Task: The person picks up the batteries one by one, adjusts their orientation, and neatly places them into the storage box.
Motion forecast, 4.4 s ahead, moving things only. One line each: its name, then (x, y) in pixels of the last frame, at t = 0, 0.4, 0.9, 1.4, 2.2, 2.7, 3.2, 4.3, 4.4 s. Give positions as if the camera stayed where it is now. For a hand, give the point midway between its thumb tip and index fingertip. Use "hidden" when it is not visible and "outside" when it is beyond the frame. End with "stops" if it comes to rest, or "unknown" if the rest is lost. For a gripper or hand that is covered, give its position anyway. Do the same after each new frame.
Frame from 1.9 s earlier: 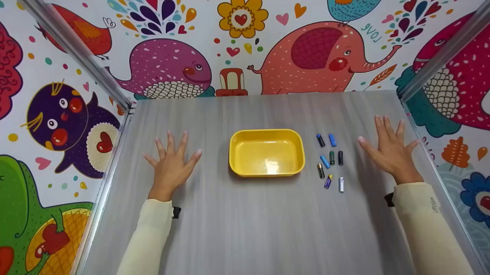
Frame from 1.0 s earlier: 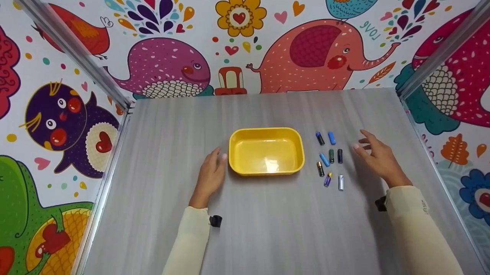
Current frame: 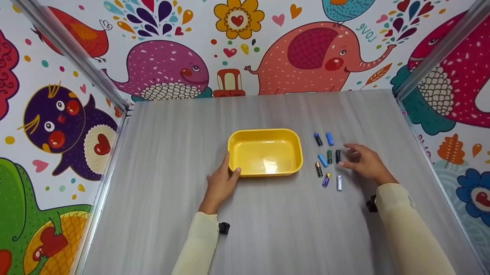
dark navy battery: (338, 157) (338, 157) (338, 157) (338, 156) (338, 157) (340, 156) (343, 155) (291, 139) (286, 139)
right hand: (340, 158) (337, 160) (335, 161) (334, 161) (336, 162) (336, 161) (339, 160) (288, 143) (283, 143)

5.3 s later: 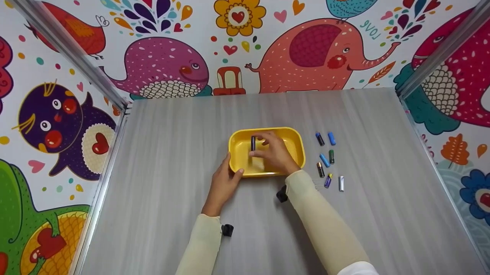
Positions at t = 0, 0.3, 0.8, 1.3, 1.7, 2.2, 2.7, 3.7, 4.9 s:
dark navy battery: (253, 144) (246, 145) (240, 148) (239, 150) (239, 153) (237, 157) stops
right hand: (250, 147) (243, 150) (236, 153) (236, 155) (236, 160) (235, 163) (235, 163) (240, 152) (320, 150)

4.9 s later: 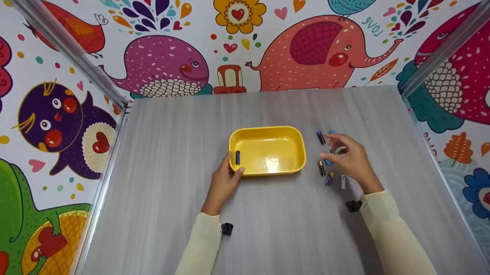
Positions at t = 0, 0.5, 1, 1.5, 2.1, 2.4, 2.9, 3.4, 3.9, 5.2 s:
silver battery: (343, 182) (343, 182) (343, 182) (343, 182) (343, 182) (343, 181) (344, 178) (339, 173) (320, 159) (258, 144)
right hand: (321, 149) (340, 170) (341, 180) (340, 185) (340, 187) (340, 187) (341, 184) (337, 179) (317, 164) (257, 148)

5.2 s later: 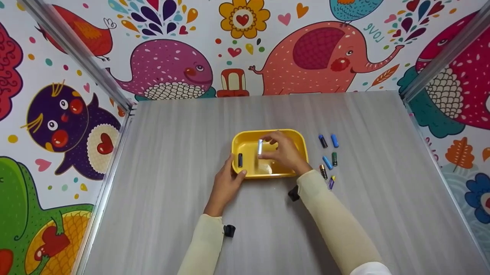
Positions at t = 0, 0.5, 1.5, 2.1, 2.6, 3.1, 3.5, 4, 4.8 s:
silver battery: (260, 147) (249, 151) (244, 156) (243, 159) stops
right hand: (259, 151) (247, 156) (243, 161) (243, 164) (243, 164) (244, 162) (243, 157) (253, 152) (314, 150)

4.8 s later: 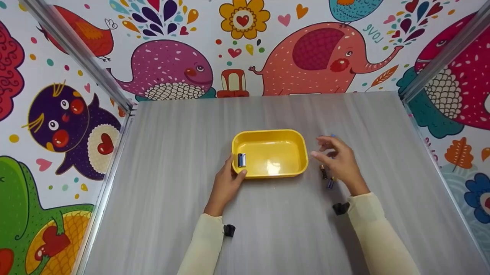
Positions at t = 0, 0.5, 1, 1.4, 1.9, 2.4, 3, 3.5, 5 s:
dark green battery: (334, 158) (334, 158) (334, 158) (334, 159) (334, 159) (335, 159) (338, 158) (333, 153) (276, 144)
right hand: (314, 149) (331, 158) (332, 162) (333, 163) (332, 164) (333, 165) (336, 164) (330, 159) (274, 149)

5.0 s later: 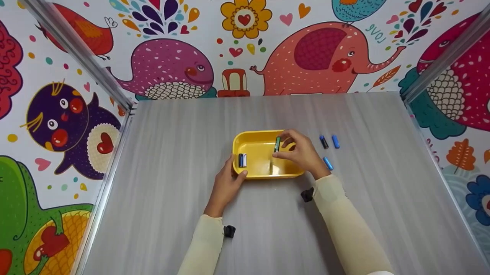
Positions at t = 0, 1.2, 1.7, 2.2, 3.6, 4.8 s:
dark green battery: (277, 144) (252, 152) (250, 155) (250, 157) stops
right hand: (275, 149) (250, 158) (248, 161) (247, 163) (247, 165) (247, 156)

